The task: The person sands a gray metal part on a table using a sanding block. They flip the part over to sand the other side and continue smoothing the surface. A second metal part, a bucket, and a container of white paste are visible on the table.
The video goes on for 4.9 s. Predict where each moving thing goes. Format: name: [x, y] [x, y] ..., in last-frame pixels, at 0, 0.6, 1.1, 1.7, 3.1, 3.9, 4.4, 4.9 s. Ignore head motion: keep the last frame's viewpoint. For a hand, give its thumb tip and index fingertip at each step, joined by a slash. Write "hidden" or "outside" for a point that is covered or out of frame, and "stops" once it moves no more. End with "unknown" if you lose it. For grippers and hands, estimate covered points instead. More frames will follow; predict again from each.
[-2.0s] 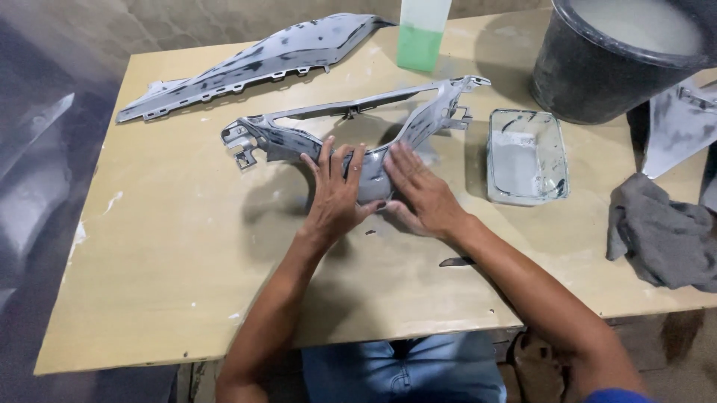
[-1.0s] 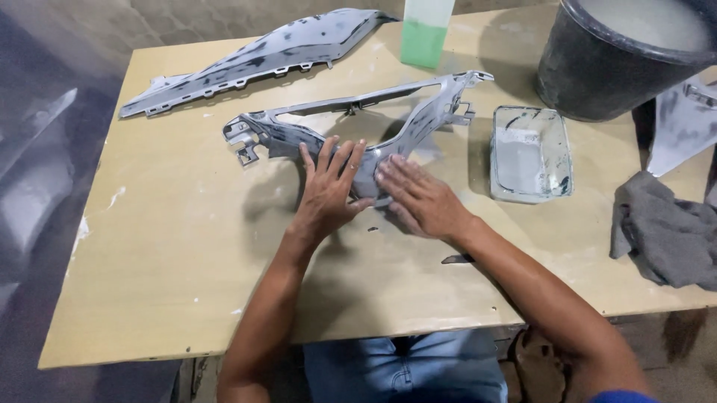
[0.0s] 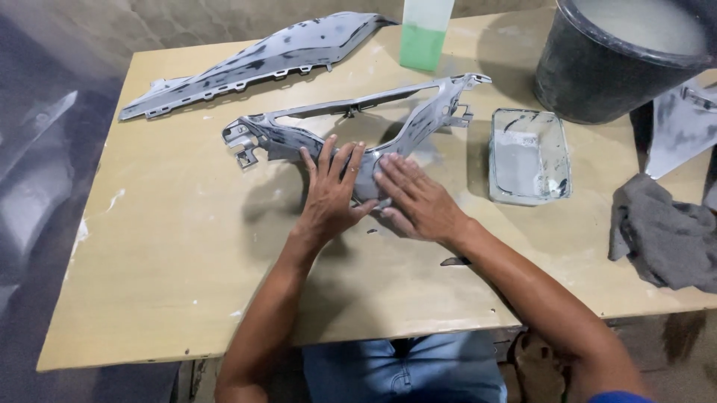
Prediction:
left hand: [372, 204]/[365, 144] [379, 204]/[369, 145] [382, 200]/[362, 144] [376, 200]/[356, 147] [372, 201]/[366, 150] [382, 193]/[371, 148] stops
right hand: [382, 208]/[373, 175] [398, 180]/[398, 139] [381, 202]/[385, 153] [379, 203]/[387, 149] [406, 165]/[425, 120] [408, 164]/[420, 118] [402, 174]/[417, 125] [387, 197]/[395, 144]

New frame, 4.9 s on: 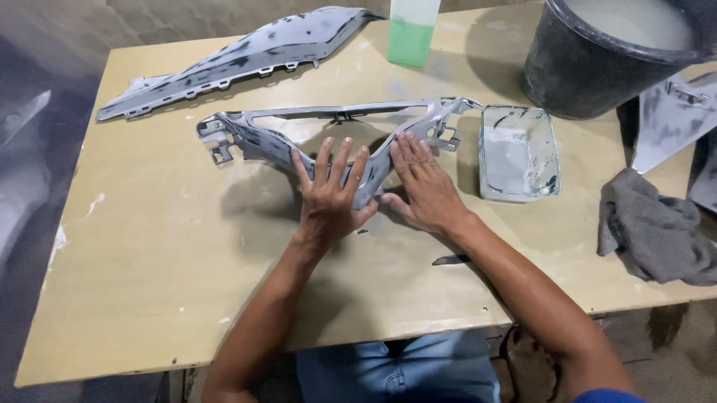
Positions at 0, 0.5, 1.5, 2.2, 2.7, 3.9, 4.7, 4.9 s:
left hand: [374, 194]/[368, 148] [374, 195]/[370, 151] [368, 197]/[353, 150] [367, 199]/[354, 155] [367, 199]/[353, 157] [368, 198]/[351, 153] [366, 195]/[353, 146] [369, 195]/[356, 145]
right hand: [380, 197]/[388, 144] [405, 164]/[419, 119] [376, 201]/[383, 146] [388, 177]/[399, 130] [389, 181]/[395, 135] [393, 184]/[398, 139] [381, 184]/[388, 135] [397, 159]/[415, 112]

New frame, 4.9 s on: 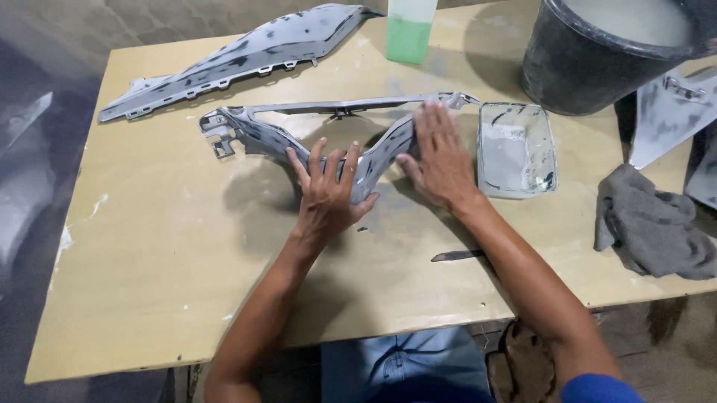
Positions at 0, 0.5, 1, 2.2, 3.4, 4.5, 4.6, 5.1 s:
right hand: [399, 158]/[416, 111] [374, 195]/[387, 138] [404, 153]/[424, 109] [393, 165]/[413, 118] [405, 158]/[419, 113] [370, 222]/[371, 165] [377, 198]/[378, 146] [372, 204]/[372, 153]

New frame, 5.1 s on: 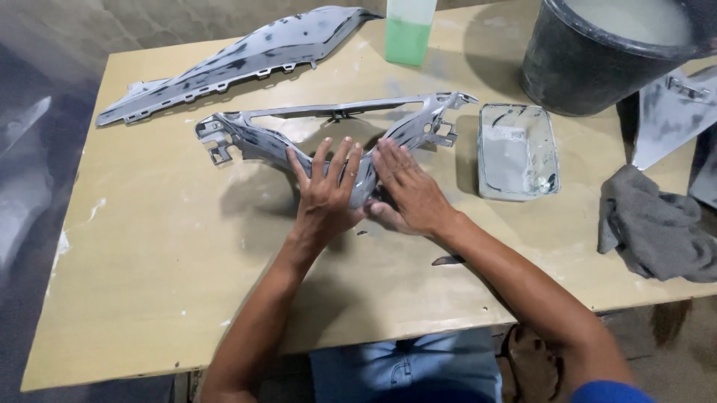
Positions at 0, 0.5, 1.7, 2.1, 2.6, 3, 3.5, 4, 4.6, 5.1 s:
left hand: [370, 199]/[362, 145] [368, 200]/[358, 144] [366, 200]/[360, 143] [368, 202]/[362, 144] [354, 178]/[350, 142] [345, 171]/[349, 148] [352, 169]/[343, 132] [352, 171]/[353, 151] [352, 159]/[349, 163] [359, 171]/[356, 132]
right hand: [370, 206]/[370, 155] [372, 221]/[366, 172] [375, 212]/[371, 167] [381, 200]/[379, 154] [370, 228]/[364, 175] [373, 216]/[367, 170] [377, 193]/[378, 146] [369, 219]/[363, 166] [367, 219]/[361, 165] [380, 193]/[383, 138]

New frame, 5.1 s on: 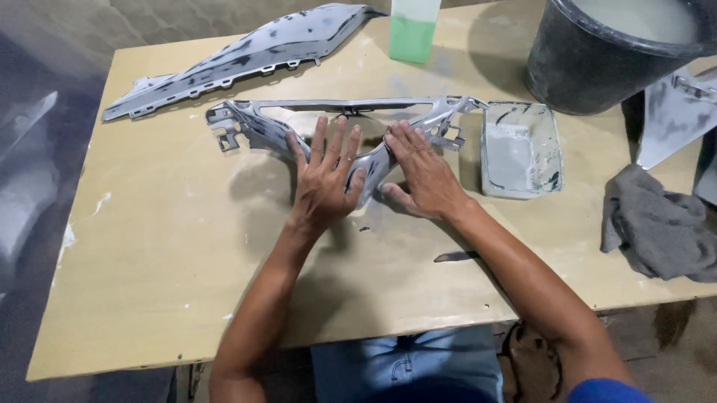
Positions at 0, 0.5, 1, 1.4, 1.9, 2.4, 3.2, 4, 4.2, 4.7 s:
small piece of sandpaper: hidden hidden hidden hidden [384, 172] [393, 153] [390, 162] [376, 177] [394, 154] [379, 173]
left hand: [363, 167]/[360, 128] [362, 171]/[360, 131] [366, 172]/[364, 133] [365, 173]/[366, 136] [365, 173]/[372, 138] [372, 178]/[374, 139] [385, 202]/[375, 142] stops
right hand: [384, 189]/[387, 134] [372, 216]/[370, 161] [383, 189]/[389, 142] [383, 189]/[386, 152] [386, 190]/[376, 168] [389, 179]/[382, 156] [383, 184]/[381, 164] [373, 197]/[369, 185] [389, 180]/[388, 160] [373, 195]/[374, 183]

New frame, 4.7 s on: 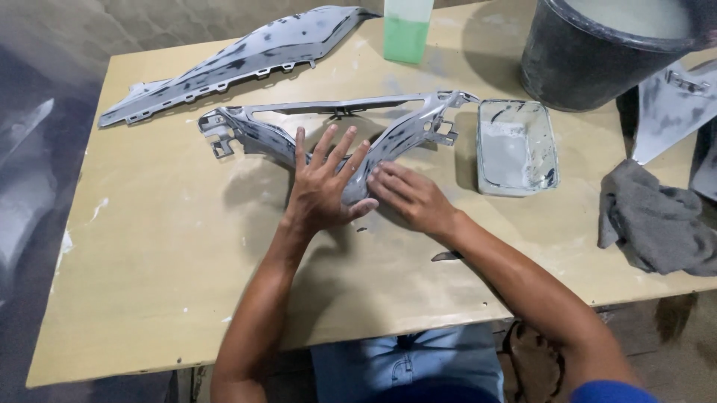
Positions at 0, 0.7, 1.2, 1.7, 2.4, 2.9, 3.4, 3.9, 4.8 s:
small piece of sandpaper: [375, 175] [382, 169] [376, 171] [390, 155] [392, 152] [375, 177] [371, 180] [378, 167] [395, 142]
left hand: [382, 204]/[370, 143] [382, 205]/[370, 143] [366, 187]/[367, 140] [356, 176]/[361, 139] [359, 178]/[364, 140] [359, 179]/[361, 139] stops
right hand: [370, 197]/[371, 184] [377, 191]/[374, 176] [377, 191]/[372, 180] [384, 179]/[383, 159] [389, 175]/[383, 155] [372, 199]/[367, 185] [371, 202]/[365, 190] [379, 187]/[373, 174] [389, 171]/[388, 148]

